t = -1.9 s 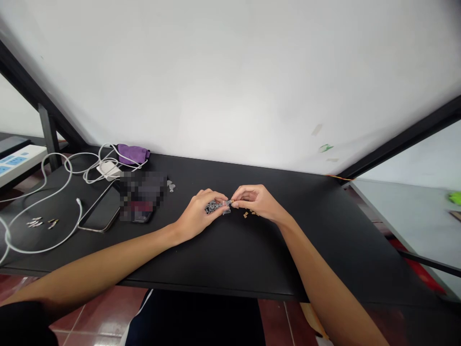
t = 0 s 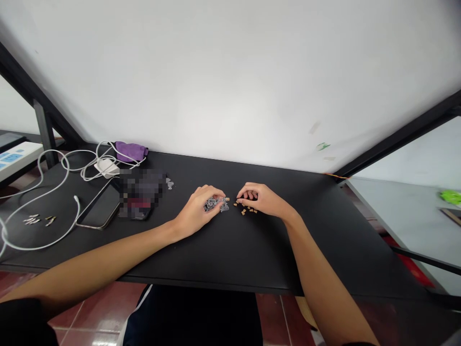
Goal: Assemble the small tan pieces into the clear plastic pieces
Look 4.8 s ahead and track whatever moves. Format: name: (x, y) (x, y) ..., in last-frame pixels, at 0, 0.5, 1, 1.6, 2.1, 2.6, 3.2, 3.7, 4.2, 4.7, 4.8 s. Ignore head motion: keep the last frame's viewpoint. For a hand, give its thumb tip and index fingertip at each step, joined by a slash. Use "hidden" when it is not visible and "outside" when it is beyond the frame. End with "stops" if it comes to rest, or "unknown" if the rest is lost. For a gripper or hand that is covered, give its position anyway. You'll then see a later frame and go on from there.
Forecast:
left hand: (222, 202)/(226, 199) (225, 205)/(226, 199) (225, 212)/(230, 202) (222, 210)/(225, 207) (221, 210)/(223, 209) (223, 213)/(225, 212) (226, 219)/(228, 220) (229, 223)/(231, 223) (227, 216)/(234, 216) (229, 218)/(234, 212) (229, 219)/(233, 211)
right hand: (237, 200)/(239, 201) (229, 200)/(229, 202) (232, 192)/(233, 194) (232, 195)/(232, 196) (233, 194)/(233, 196) (232, 195)/(231, 196) (236, 190)/(236, 193) (240, 187)/(239, 191) stops

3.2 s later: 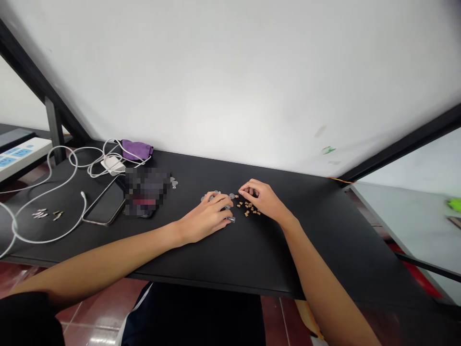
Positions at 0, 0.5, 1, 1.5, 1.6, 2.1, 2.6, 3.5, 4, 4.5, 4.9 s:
left hand: (230, 220)/(232, 221) (234, 223)/(235, 223) (231, 217)/(238, 217) (233, 219)/(238, 213) (233, 219)/(237, 211) (233, 220)/(234, 213) (233, 218)/(232, 215) (232, 216)/(234, 216) (229, 208)/(233, 208) (228, 203)/(232, 200) (228, 202)/(232, 198)
right hand: (240, 191)/(240, 194) (244, 188)/(243, 192) (245, 188)/(244, 192) (245, 188)/(243, 192) (244, 188)/(243, 192) (243, 188)/(243, 192) (243, 186)/(243, 190) (242, 204)/(244, 201) (243, 199)/(244, 199) (235, 204)/(237, 204) (235, 202)/(236, 202)

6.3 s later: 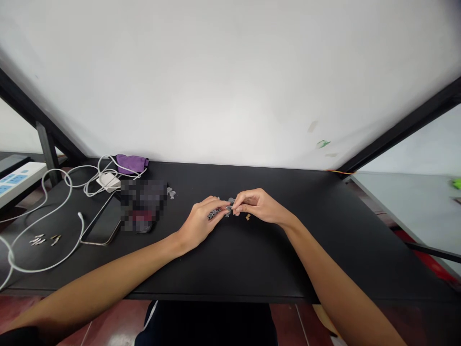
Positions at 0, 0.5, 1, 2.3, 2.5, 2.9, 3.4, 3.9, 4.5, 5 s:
clear plastic piece: (230, 208) (238, 189) (235, 196) (234, 187) (234, 187) (242, 182) (237, 190) (234, 196) hidden hidden
small tan piece: (233, 208) (242, 190) (238, 196) (238, 190) (238, 190) (244, 186) hidden hidden hidden hidden
left hand: (227, 211)/(233, 205) (229, 220)/(235, 212) (233, 226)/(236, 220) (233, 229)/(237, 225) (233, 230)/(236, 226) (234, 230)/(236, 227) (234, 230)/(236, 227) (234, 230)/(236, 227) (234, 230)/(237, 228) (230, 216)/(233, 211)
right hand: (236, 209)/(236, 210) (241, 191)/(242, 188) (237, 195)/(237, 196) (239, 210)/(242, 207) (236, 214)/(239, 210) (247, 186)/(242, 181) (241, 193)/(236, 192) (237, 196)/(233, 196) (239, 191)/(236, 196) (234, 211)/(236, 208)

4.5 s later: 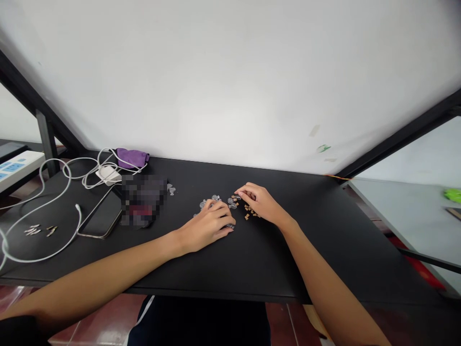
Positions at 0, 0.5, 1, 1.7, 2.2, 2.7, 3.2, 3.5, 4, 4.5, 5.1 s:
clear plastic piece: hidden (228, 213) (228, 212) (229, 213) (228, 211) (229, 212) (229, 211) (234, 205) (239, 197) hidden hidden
small tan piece: hidden hidden (246, 207) (236, 207) (233, 211) (232, 212) (232, 211) (237, 205) (244, 198) hidden hidden
left hand: (232, 230)/(235, 227) (229, 216)/(232, 211) (227, 213)/(233, 210) (229, 216)/(234, 213) (227, 214)/(231, 208) (229, 216)/(233, 212) (228, 215)/(233, 208) (228, 212)/(230, 202) (225, 215)/(231, 214) stops
right hand: (239, 192)/(235, 196) (234, 210)/(235, 208) (247, 209)/(248, 208) (238, 207)/(240, 208) (235, 212)/(237, 212) (235, 216)/(236, 212) (235, 211)/(230, 212) (238, 205)/(236, 207) (244, 199)/(246, 197) (236, 209)/(238, 208) (238, 202)/(241, 203)

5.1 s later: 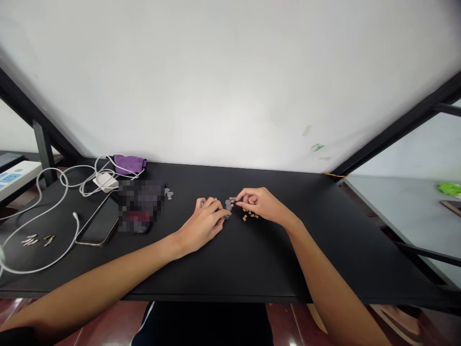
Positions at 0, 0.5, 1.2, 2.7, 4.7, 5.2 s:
clear plastic piece: hidden (226, 215) (229, 211) (230, 214) (237, 208) (237, 207)
small tan piece: hidden (246, 217) (234, 211) (233, 215) hidden hidden
right hand: (236, 203)/(239, 204) (246, 221)/(245, 218) (236, 214)/(236, 209) (237, 216)/(231, 215) (240, 209)/(235, 208) (240, 209)/(235, 208)

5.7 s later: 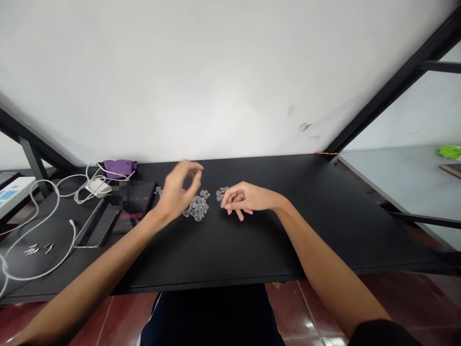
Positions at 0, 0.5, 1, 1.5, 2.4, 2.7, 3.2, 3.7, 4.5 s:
clear plastic piece: hidden hidden hidden (203, 192) (199, 185) (212, 193) (212, 195) (215, 197) (215, 199)
small tan piece: hidden hidden hidden (235, 197) (231, 187) (223, 192) (217, 195) (219, 196) (218, 198)
left hand: (200, 177)/(202, 171) (211, 201)/(214, 202) (215, 209)/(215, 204) (201, 194)/(205, 194) (199, 188)/(202, 180) (212, 193)/(212, 186) (216, 198)/(213, 192) (216, 199)/(215, 194) (216, 202)/(213, 191)
right hand: (225, 209)/(222, 208) (219, 211)/(218, 212) (231, 183)/(231, 184) (233, 196)/(237, 197) (232, 186)/(232, 187) (225, 190)/(224, 190) (219, 196)/(219, 197) (220, 199)/(222, 197) (220, 199)/(218, 200)

